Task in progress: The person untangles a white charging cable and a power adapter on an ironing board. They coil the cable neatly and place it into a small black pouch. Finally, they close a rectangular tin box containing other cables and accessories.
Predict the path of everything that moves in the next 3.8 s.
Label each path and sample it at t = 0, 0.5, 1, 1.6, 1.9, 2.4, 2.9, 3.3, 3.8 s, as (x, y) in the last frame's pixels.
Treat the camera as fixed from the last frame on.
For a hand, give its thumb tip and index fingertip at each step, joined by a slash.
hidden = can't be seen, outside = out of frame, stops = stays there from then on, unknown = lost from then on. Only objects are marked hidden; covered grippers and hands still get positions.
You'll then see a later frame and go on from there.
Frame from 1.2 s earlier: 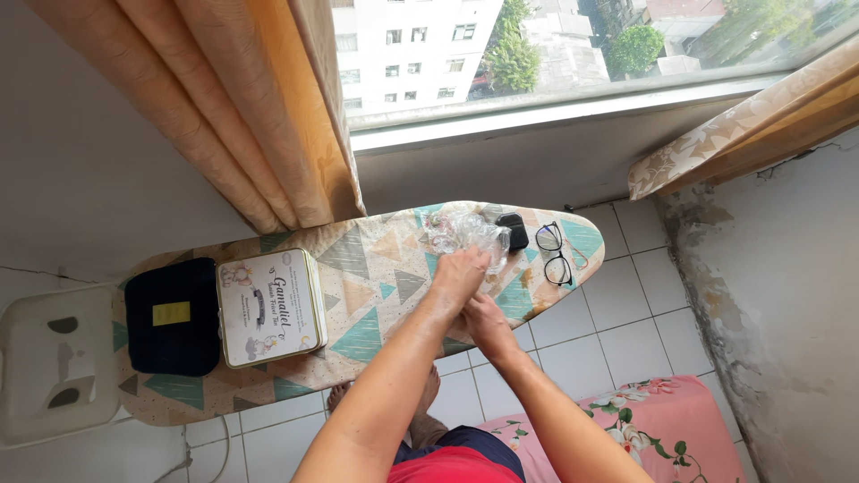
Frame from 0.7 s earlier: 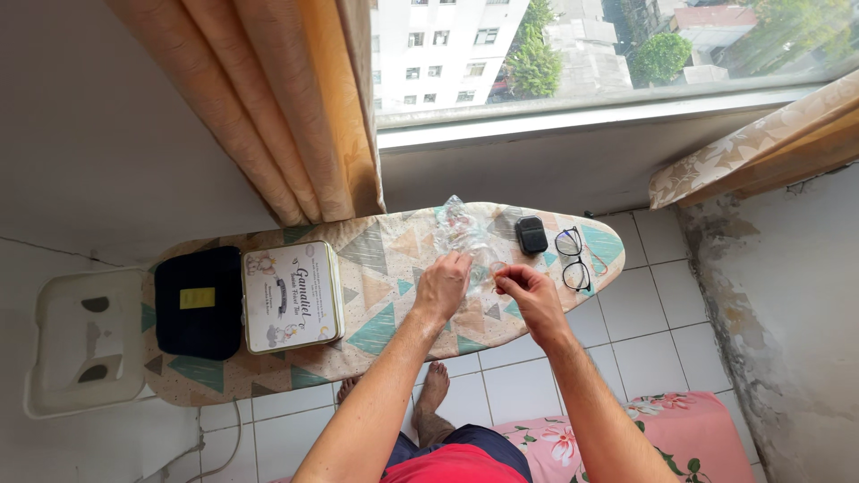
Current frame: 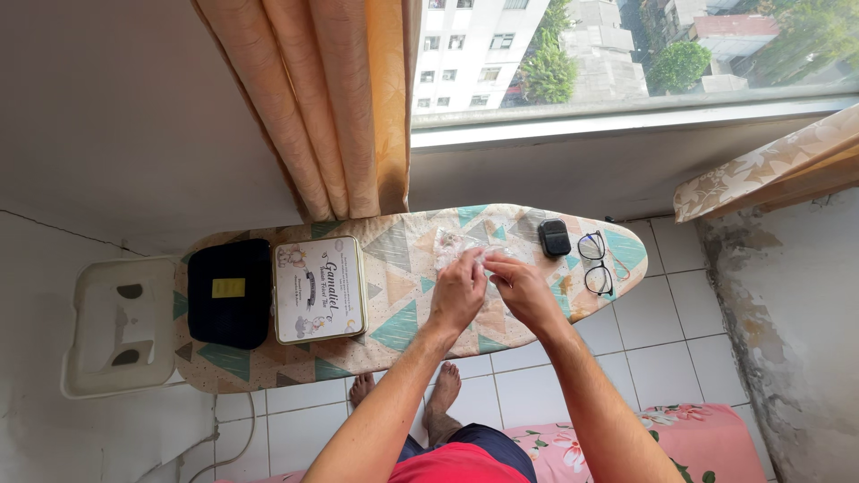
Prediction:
clear plastic bag: (466, 251) (486, 265) (478, 262) (495, 257) (492, 256) (481, 253) (502, 260) (512, 253) (507, 252)
left hand: (479, 264)/(480, 247) (466, 253)/(473, 243) (477, 265)/(482, 254) (498, 262)/(500, 250) (506, 264)/(504, 252) (493, 264)/(497, 254) (490, 280)/(484, 257) (448, 307)/(447, 292) (401, 323)/(406, 310)
right hand: (492, 274)/(483, 264) (481, 295)/(504, 241) (608, 262)/(609, 258) (625, 256)/(626, 257) (534, 274)/(533, 270) (524, 280)/(514, 266) (532, 268)/(534, 267) (537, 301)/(513, 262) (496, 289)/(506, 261)

